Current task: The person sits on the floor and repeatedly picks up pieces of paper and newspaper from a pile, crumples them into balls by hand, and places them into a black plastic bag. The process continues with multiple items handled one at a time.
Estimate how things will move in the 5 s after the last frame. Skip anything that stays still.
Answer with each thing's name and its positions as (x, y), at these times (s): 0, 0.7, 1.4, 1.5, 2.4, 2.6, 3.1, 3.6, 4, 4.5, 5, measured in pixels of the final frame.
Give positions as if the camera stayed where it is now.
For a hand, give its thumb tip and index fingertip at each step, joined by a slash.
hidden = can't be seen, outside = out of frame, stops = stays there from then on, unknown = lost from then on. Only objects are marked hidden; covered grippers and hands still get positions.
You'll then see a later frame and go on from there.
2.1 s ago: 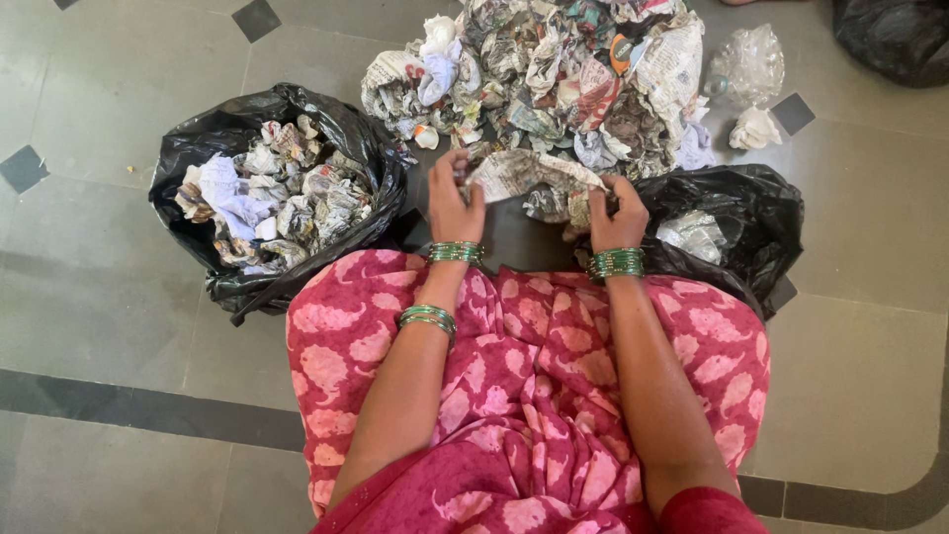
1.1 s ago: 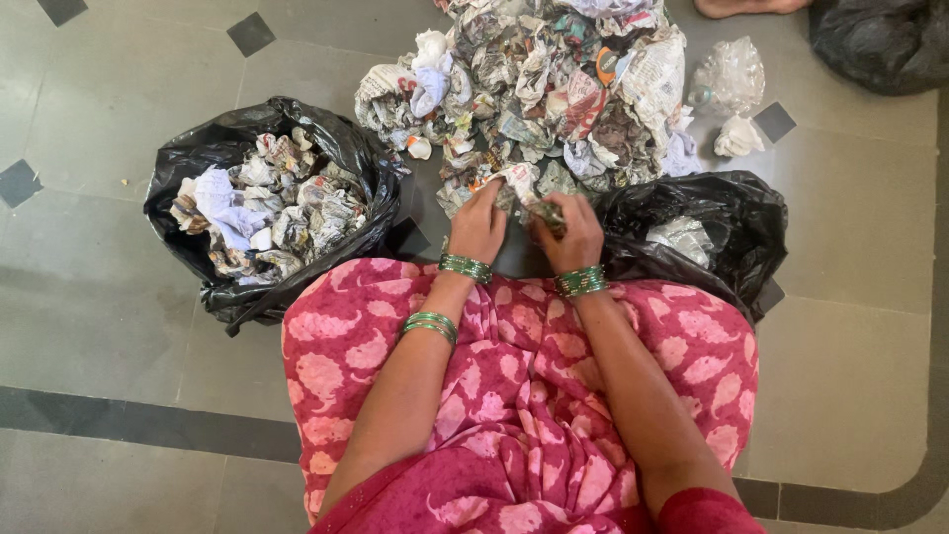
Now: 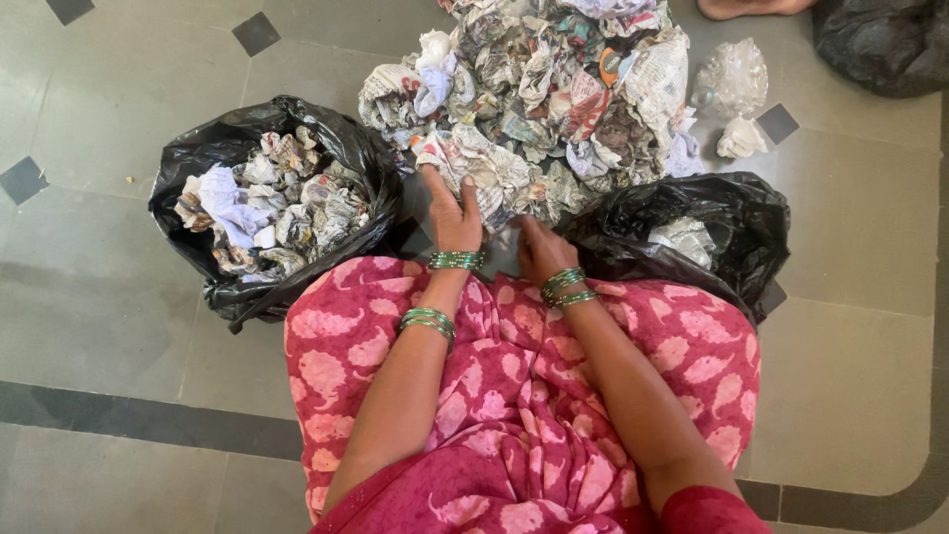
crumpled newspaper piece: (477, 171) (516, 206) (532, 197) (535, 196) (525, 206) (524, 210) (517, 207) (519, 195) (522, 190) (523, 195) (521, 203)
left hand: (467, 181)/(423, 165) (508, 197)/(479, 161) (524, 208)/(481, 154) (530, 217)/(489, 156) (512, 204)/(486, 153) (508, 202)/(499, 168) (487, 196)/(498, 183) (507, 206)/(501, 186) (507, 203)/(488, 194) (506, 213)/(496, 171) (505, 216)/(514, 181)
right hand: (521, 242)/(524, 220) (530, 221)/(544, 177) (559, 206)/(572, 178) (563, 205)/(576, 176) (555, 221)/(571, 172) (558, 218)/(567, 176) (554, 221)/(542, 194) (537, 218)/(549, 190) (542, 212)/(548, 203) (534, 219)/(560, 172) (524, 223)/(542, 201)

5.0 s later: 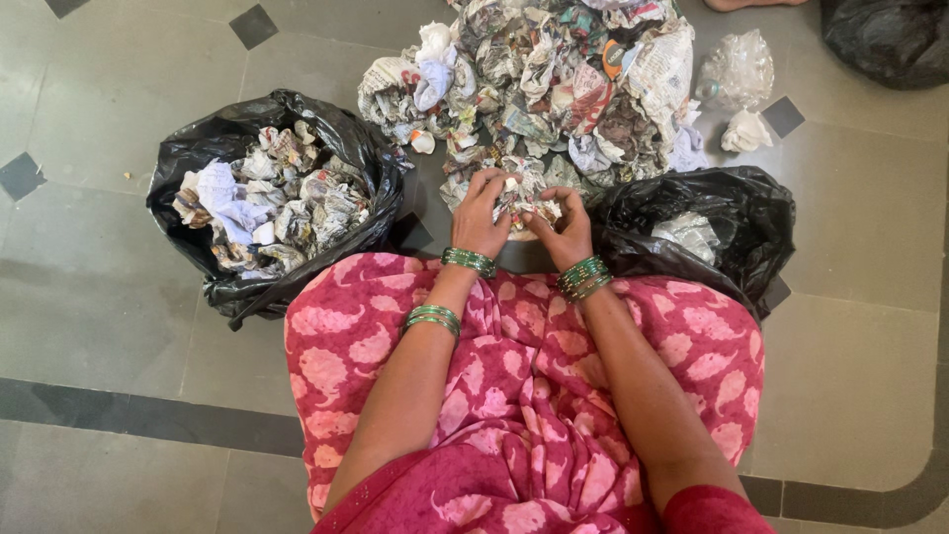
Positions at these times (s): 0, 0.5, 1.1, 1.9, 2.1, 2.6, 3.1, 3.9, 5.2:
crumpled newspaper piece: (523, 199) (523, 199) (531, 195) (527, 206) (525, 204) (502, 200) (503, 197) (509, 209) (525, 227)
left hand: (507, 212)/(517, 177) (504, 210)/(516, 173) (515, 210)/(515, 173) (515, 213)/(509, 187) (514, 213)/(505, 185) (499, 200)/(486, 176) (505, 191)/(491, 175) (511, 196)/(497, 184) (517, 195)/(533, 191)
right hand: (526, 219)/(544, 197) (542, 208)/(546, 178) (539, 211)/(558, 174) (536, 217)/(543, 209) (536, 217)/(539, 205) (511, 241)/(517, 201) (528, 221)/(522, 204) (509, 238)/(519, 192) (522, 232)/(518, 224)

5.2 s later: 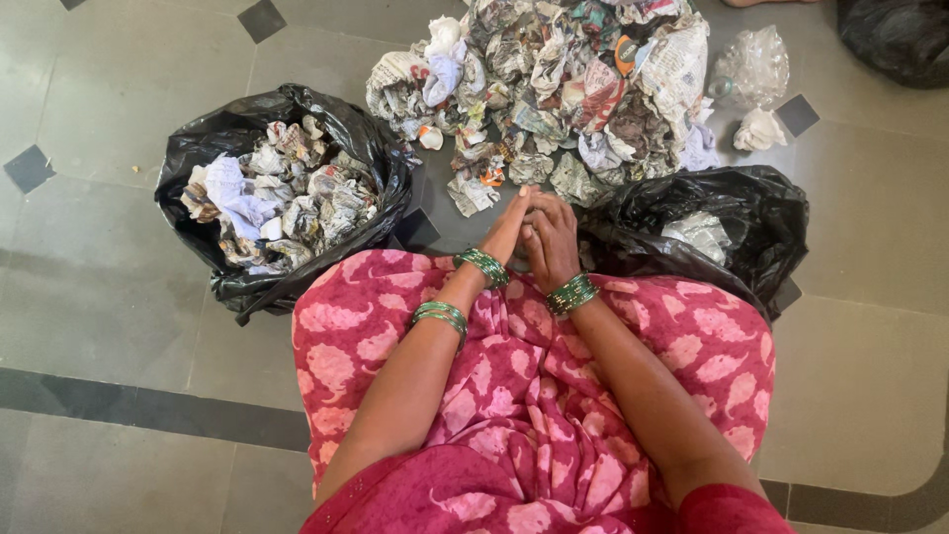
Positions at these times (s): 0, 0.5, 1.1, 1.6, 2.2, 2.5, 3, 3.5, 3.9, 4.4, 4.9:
crumpled newspaper piece: (529, 223) (531, 227) (531, 213) (527, 223) (524, 215) (494, 205) (283, 205) hidden hidden hidden hidden
crumpled white paper: hidden hidden hidden hidden hidden hidden hidden (663, 43) (620, 62) (593, 70) (568, 43)
pile of crumpled newspaper scraps: (547, 80) (547, 80) (547, 80) (547, 80) (547, 80) (547, 80) (547, 80) (555, 111) (544, 124) (532, 134) (537, 126)
left hand: (522, 190)/(538, 186) (531, 193)/(539, 194) (539, 200)/(534, 219) (557, 221)/(539, 212) (527, 186)/(534, 220) (488, 177)/(501, 215) (302, 201)/(284, 193) (295, 197)/(248, 160) (302, 193)/(257, 158) (224, 217)/(196, 197) (257, 276)/(221, 244)
right hand: (526, 228)/(522, 220) (523, 232)/(523, 199) (551, 215)/(538, 187) (547, 214)/(539, 192) (546, 215)/(541, 193) (545, 214)/(540, 192) (580, 163)/(575, 134) (664, 32)/(675, 16) (639, 78)/(629, 50) (604, 82)/(602, 51) (582, 71)/(609, 3)

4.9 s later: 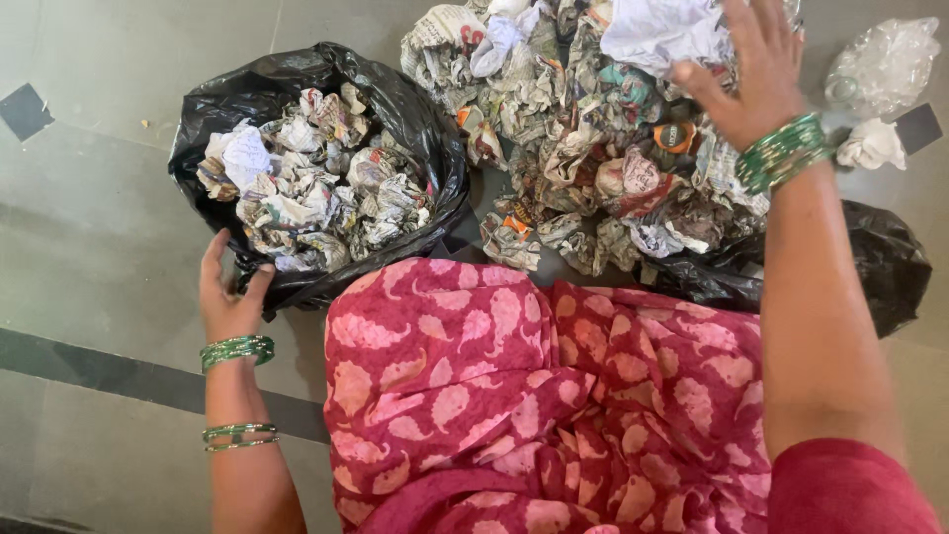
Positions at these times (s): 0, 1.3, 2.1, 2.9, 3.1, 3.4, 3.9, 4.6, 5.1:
newspaper sheet with red and black headline: (635, 184) (635, 184) (583, 227) (598, 232) (595, 226) (596, 234) (606, 215) (585, 213) (593, 201)
crumpled white paper: (660, 30) (849, 50) (849, 50) hidden hidden hidden hidden hidden hidden
left hand: (269, 272)/(229, 234) (510, 219)/(497, 178) (567, 221)/(560, 188) (587, 239)/(578, 221) (580, 226)/(571, 200) (562, 214)/(556, 207) (595, 231)/(577, 203) (544, 193)/(541, 185) (552, 188)/(551, 180)
right hand: (676, 75)/outside (649, 189)/(663, 135) (589, 270)/(590, 223) (613, 262)/(621, 224) (618, 248)/(619, 229) (631, 229)/(630, 220) (640, 214)/(665, 204) (630, 224)/(667, 207) (578, 261)/(619, 188)

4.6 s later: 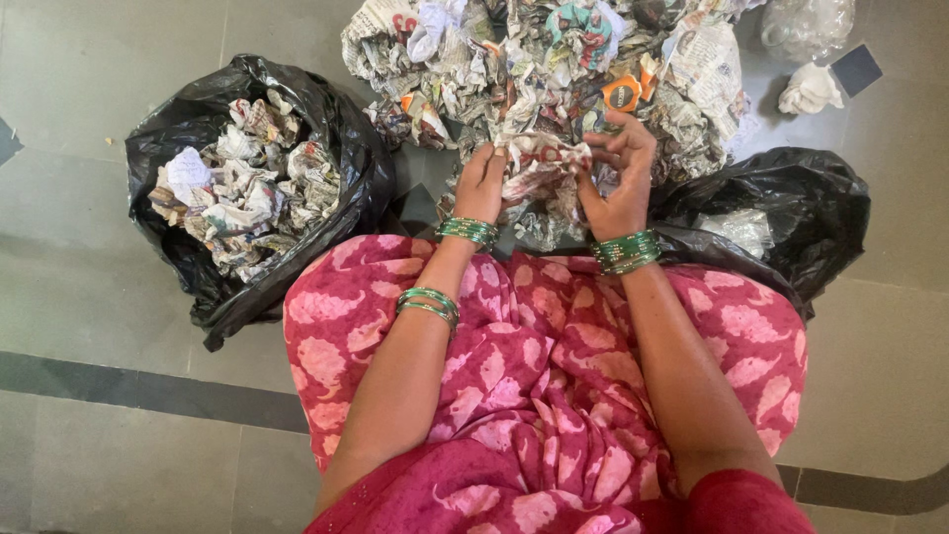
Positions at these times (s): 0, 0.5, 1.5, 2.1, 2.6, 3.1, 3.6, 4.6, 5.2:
newspaper sheet with red and black headline: (543, 168) (548, 154) (532, 144) (550, 178) (540, 153) (551, 163) (533, 151) (557, 146) (552, 135)
left hand: (500, 152)/(499, 146) (505, 142)/(506, 139) (492, 136)/(495, 125) (537, 164)/(540, 188) (472, 128)/(482, 126) (441, 120)/(445, 119) (434, 115)/(446, 107) (484, 141)/(457, 85) (502, 152)/(497, 84)
right hand: (580, 166)/(611, 143) (538, 213)/(565, 133) (597, 164)/(576, 155) (542, 180)/(557, 176) (615, 161)/(608, 140) (667, 141)/(674, 125) (596, 181)/(636, 99) (648, 135)/(692, 100) (583, 162)/(653, 82)

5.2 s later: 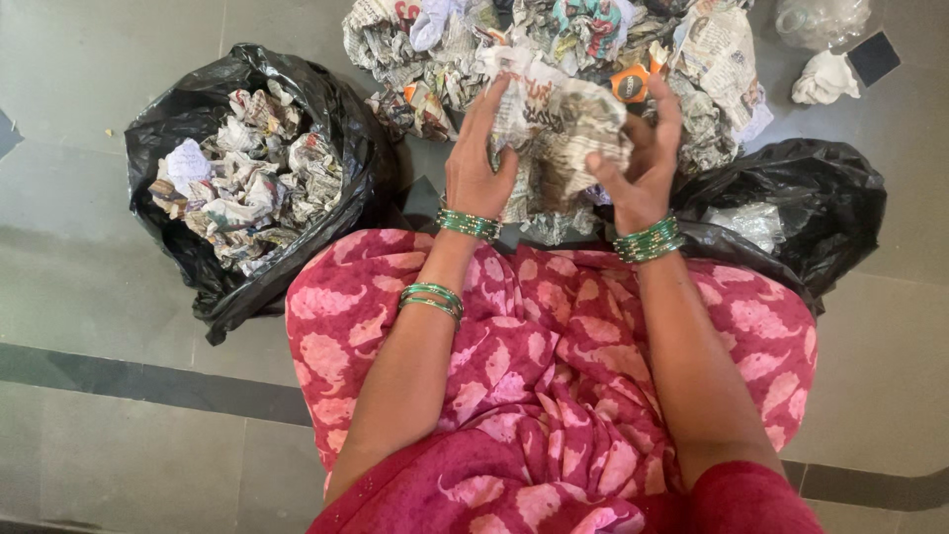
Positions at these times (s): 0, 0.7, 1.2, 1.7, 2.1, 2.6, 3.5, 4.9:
newspaper sheet with red and black headline: (556, 131) (565, 160) (576, 165) (561, 163) (554, 174) (554, 163) (552, 154) (538, 153)
left hand: (506, 148)/(500, 79) (543, 166)/(558, 123) (557, 189)/(536, 144) (514, 131)/(503, 116) (504, 140)/(496, 85) (518, 144)/(485, 83) (545, 166)/(536, 144) (530, 163)/(536, 116)
right hand: (588, 158)/(660, 76) (569, 172)/(630, 84) (591, 145)/(610, 128) (600, 142)/(620, 117) (615, 162)/(600, 147) (601, 166)/(592, 153) (545, 187)/(567, 144) (552, 171)/(568, 159)

